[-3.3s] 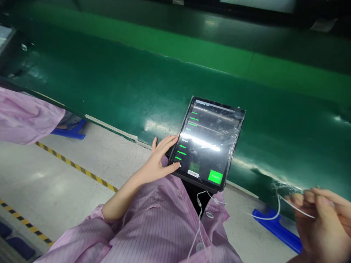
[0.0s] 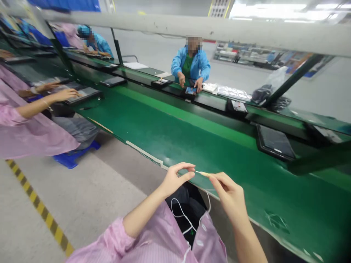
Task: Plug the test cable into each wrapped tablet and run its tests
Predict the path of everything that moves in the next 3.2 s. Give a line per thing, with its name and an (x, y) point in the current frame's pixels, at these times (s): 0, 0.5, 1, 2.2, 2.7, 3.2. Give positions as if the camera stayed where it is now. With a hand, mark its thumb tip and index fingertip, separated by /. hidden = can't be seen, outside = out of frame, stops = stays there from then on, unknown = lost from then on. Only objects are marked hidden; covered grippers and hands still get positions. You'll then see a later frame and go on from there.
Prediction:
white earphone test cable: (201, 218) (219, 212) (226, 206) (223, 172) (214, 177) (216, 170)
left hand: (191, 170)/(193, 167) (191, 210)/(202, 213) (201, 219)/(202, 225) (173, 145)/(172, 147) (184, 150)/(183, 153) (192, 161)/(191, 165)

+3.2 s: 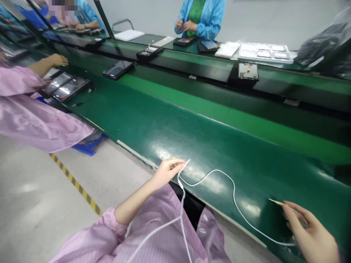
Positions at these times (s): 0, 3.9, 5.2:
white earphone test cable: (219, 172) hidden (201, 206)
film-wrapped black tablet: (118, 69) (164, 111) (184, 156)
left hand: (187, 165)/(187, 166) (160, 124)/(153, 120) (156, 181)/(156, 186)

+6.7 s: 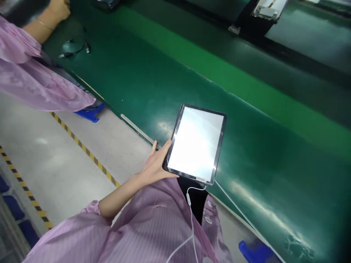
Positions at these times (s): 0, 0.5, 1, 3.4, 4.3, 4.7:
white earphone test cable: hidden hidden (222, 250) hidden (240, 176) (241, 177)
film-wrapped black tablet: (196, 144) (215, 143) (217, 143) (217, 143) (222, 140) (222, 141)
left hand: (182, 175)/(174, 139) (191, 173)/(187, 137) (189, 148)/(186, 133) (201, 120)/(210, 113) (193, 140)/(205, 133) (191, 140)/(202, 135)

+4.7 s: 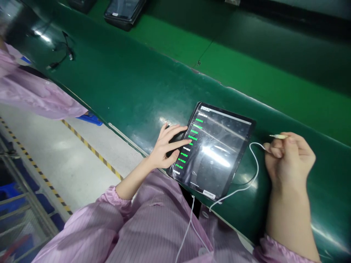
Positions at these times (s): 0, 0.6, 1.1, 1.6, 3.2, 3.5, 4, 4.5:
film-wrapped black tablet: (214, 151) (214, 151) (214, 151) (214, 152) (292, 87) (333, 62) outside outside
film-wrapped black tablet: (124, 9) (124, 9) (124, 9) (124, 9) (124, 9) (124, 9) outside (197, 8)
left hand: (179, 151)/(192, 143) (182, 152)/(193, 141) (178, 156)/(190, 151) (178, 153)/(189, 138) (261, 125)/(254, 72) (284, 72)/(264, 40) (162, 12)/(162, 23) (180, 33)/(181, 34)

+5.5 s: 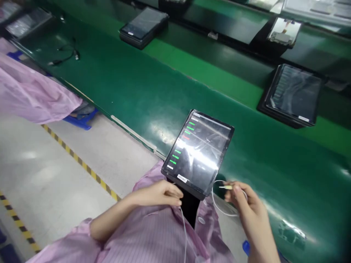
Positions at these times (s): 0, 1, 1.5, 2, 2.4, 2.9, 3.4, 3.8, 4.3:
white earphone test cable: (218, 209) (234, 188) (233, 177) (234, 176) (247, 156) stops
film-wrapped black tablet: (199, 152) (193, 154) (185, 158) (194, 157) (203, 157) (202, 156) (207, 153) stops
left hand: (187, 203)/(186, 200) (176, 181)/(167, 145) (170, 184)/(158, 152) unknown
right hand: (233, 184)/(227, 188) (248, 117)/(237, 122) (233, 118)/(229, 127) (240, 125)/(230, 135) (255, 159)/(259, 140) (236, 182)/(234, 171) (236, 170)/(238, 160) (236, 170)/(234, 163) (235, 170)/(233, 163)

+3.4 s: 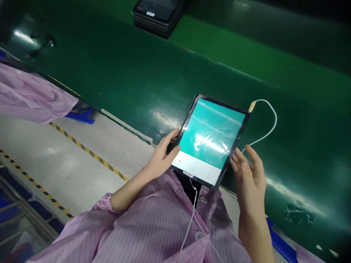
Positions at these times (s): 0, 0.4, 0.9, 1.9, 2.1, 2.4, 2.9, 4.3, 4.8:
white earphone test cable: (255, 142) (255, 142) (255, 142) (255, 142) (244, 165) (245, 167) (245, 167) hidden hidden
film-wrapped black tablet: (208, 141) (209, 140) (209, 140) (209, 140) (207, 140) (210, 140) (211, 139) outside outside
film-wrapped black tablet: (158, 9) (158, 9) (158, 9) (158, 9) (158, 9) (158, 9) (158, 9) (158, 9) outside
left hand: (180, 146)/(180, 129) (179, 152)/(181, 131) (191, 165)/(181, 130) (179, 164)/(182, 131) (182, 166)/(182, 130) (199, 185)/(183, 130) (201, 184)/(183, 131) (322, 88)/(323, 34) (238, 30)/(233, 38)
right hand: (241, 159)/(243, 146) (240, 159)/(239, 150) (239, 159)/(238, 150) (252, 129)/(250, 126) (249, 105)/(242, 110) (242, 107)/(242, 112) (245, 103)/(243, 110) unknown

